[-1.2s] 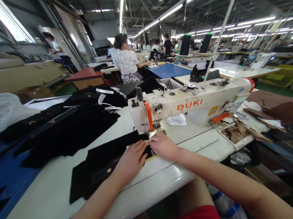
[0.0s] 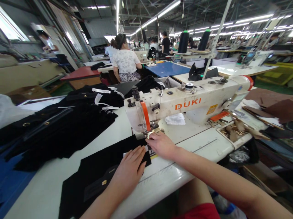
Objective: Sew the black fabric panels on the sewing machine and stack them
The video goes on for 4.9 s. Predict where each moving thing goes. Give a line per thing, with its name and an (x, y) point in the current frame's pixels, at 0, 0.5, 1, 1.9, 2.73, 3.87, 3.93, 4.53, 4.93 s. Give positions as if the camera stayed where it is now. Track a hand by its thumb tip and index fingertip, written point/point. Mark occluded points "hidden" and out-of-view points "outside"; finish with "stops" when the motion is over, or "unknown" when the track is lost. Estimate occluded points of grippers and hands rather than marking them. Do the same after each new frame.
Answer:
black fabric panel: (102, 175) (105, 172) (107, 162) (108, 159) (107, 156) (58, 126) (57, 128) (53, 134) (53, 134)
white label: (135, 152) (138, 151) (136, 144) (135, 142) (133, 139) (97, 100) stops
left hand: (144, 161)/(147, 150) (147, 162)/(150, 150) (145, 152)/(149, 142) (145, 149)/(148, 140) (143, 146)/(144, 138) (71, 127)/(69, 118) (67, 131)/(62, 122) outside outside
right hand: (149, 144)/(147, 143) (150, 145)/(149, 143) (150, 142)/(150, 143) (151, 142)/(151, 143) (152, 143)/(152, 144) (153, 146)/(149, 148) (153, 146)/(149, 149) (153, 150)/(149, 150) (153, 150)/(150, 150)

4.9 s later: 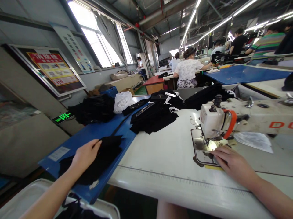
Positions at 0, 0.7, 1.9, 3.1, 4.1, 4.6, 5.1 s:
black fabric panel: (94, 158) (172, 149) (173, 146) (174, 147) (171, 148) stops
white label: hidden hidden (246, 135) (197, 144) (199, 143) (199, 143) (190, 143)
left hand: (101, 140)/(102, 144) (191, 155)/(190, 150) (200, 162)/(201, 153) (197, 145)/(202, 146) (198, 146)/(203, 148) (199, 146)/(204, 148) (203, 153)/(205, 148)
right hand: (216, 156)/(210, 155) (254, 148)/(244, 143) (262, 138)/(256, 136) (213, 152)/(208, 151) (209, 169)/(203, 163) (209, 169)/(203, 162) (207, 151)/(206, 150)

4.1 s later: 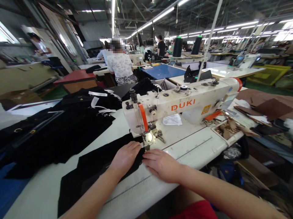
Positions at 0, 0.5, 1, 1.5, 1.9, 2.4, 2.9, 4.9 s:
black fabric panel: (98, 173) (99, 172) (100, 171) (104, 168) (106, 165) (106, 164) (106, 160) (45, 139)
white label: (137, 145) (138, 145) (128, 150) (131, 148) (132, 145) (132, 145) (130, 142) (93, 102)
left hand: (136, 149)/(142, 149) (136, 149)/(142, 149) (141, 154)/(143, 148) (144, 152)/(146, 144) (145, 149)/(146, 142) (145, 149)/(147, 142) (144, 144)/(145, 138) outside
right hand: (146, 168)/(142, 164) (147, 168)/(142, 165) (145, 150)/(144, 149) (148, 146)/(149, 146) (149, 143)/(149, 144) (149, 145)/(149, 146) (149, 143)/(149, 145) (151, 151)/(149, 149)

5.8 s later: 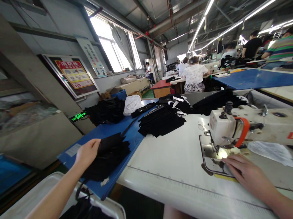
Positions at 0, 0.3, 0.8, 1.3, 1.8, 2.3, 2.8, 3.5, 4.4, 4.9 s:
black fabric panel: (103, 152) (117, 147) (173, 154) (176, 154) (177, 153) (178, 153) (175, 153) (176, 154) (175, 154) (177, 151)
white label: hidden hidden hidden (261, 144) (249, 155) (213, 162) (202, 153) (200, 152) (201, 153) (200, 149)
left hand: (99, 139)/(100, 143) (130, 142)/(133, 137) (195, 170)/(198, 162) (204, 174)/(209, 160) (209, 166)/(210, 153) (213, 165)/(218, 164) (205, 155)/(211, 159) (211, 157)/(217, 160) (212, 164)/(216, 160) (214, 160)/(218, 154)
right hand: (227, 165)/(221, 162) (226, 162)/(221, 161) (274, 161)/(262, 156) (282, 155)/(275, 156) (271, 159)/(270, 163) (221, 162)/(221, 165) (221, 178)/(214, 171) (222, 178)/(215, 170) (220, 162)/(216, 161) (221, 156)/(219, 157)

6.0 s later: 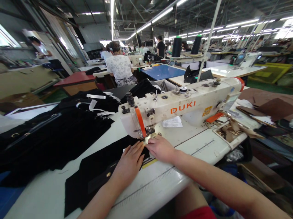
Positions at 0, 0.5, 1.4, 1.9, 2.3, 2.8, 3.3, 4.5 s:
black fabric panel: (103, 168) (104, 166) (79, 201) (21, 132) (46, 140) stops
black fabric panel: hidden hidden outside outside outside hidden hidden (94, 178)
white label: (132, 148) (129, 154) (122, 169) (43, 108) (92, 106) stops
left hand: (142, 155)/(146, 146) (142, 151)/(144, 143) (91, 216)/(104, 189) (27, 128)/(21, 119) outside unknown
right hand: (147, 149)/(148, 150) (148, 148)/(149, 149) (149, 151)/(149, 155) (151, 151)/(147, 155) (151, 155)/(147, 156) (151, 156)/(148, 156) (151, 153)/(147, 156) (173, 125)/(174, 130)

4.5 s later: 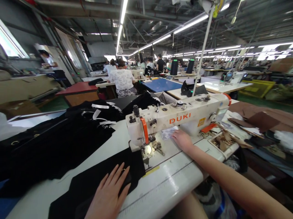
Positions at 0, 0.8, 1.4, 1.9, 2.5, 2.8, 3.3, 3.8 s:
black fabric panel: (96, 186) (95, 192) (94, 193) (97, 191) (97, 190) stops
white label: (169, 132) (144, 160) (131, 164) (134, 163) (131, 163) stops
white label: hidden hidden (173, 142) (179, 139) stops
left hand: (128, 186)/(129, 167) (139, 180)/(149, 167) (125, 168)/(129, 167) (126, 170)/(137, 167) (138, 165)/(141, 166) (139, 165)/(142, 166) (139, 165)/(143, 164) (139, 166)/(144, 164)
right hand: (172, 135)/(173, 140) (153, 159)/(151, 162) (175, 154)/(169, 151) (157, 169)/(150, 166) (146, 179)/(141, 177) (146, 178)/(142, 178) stops

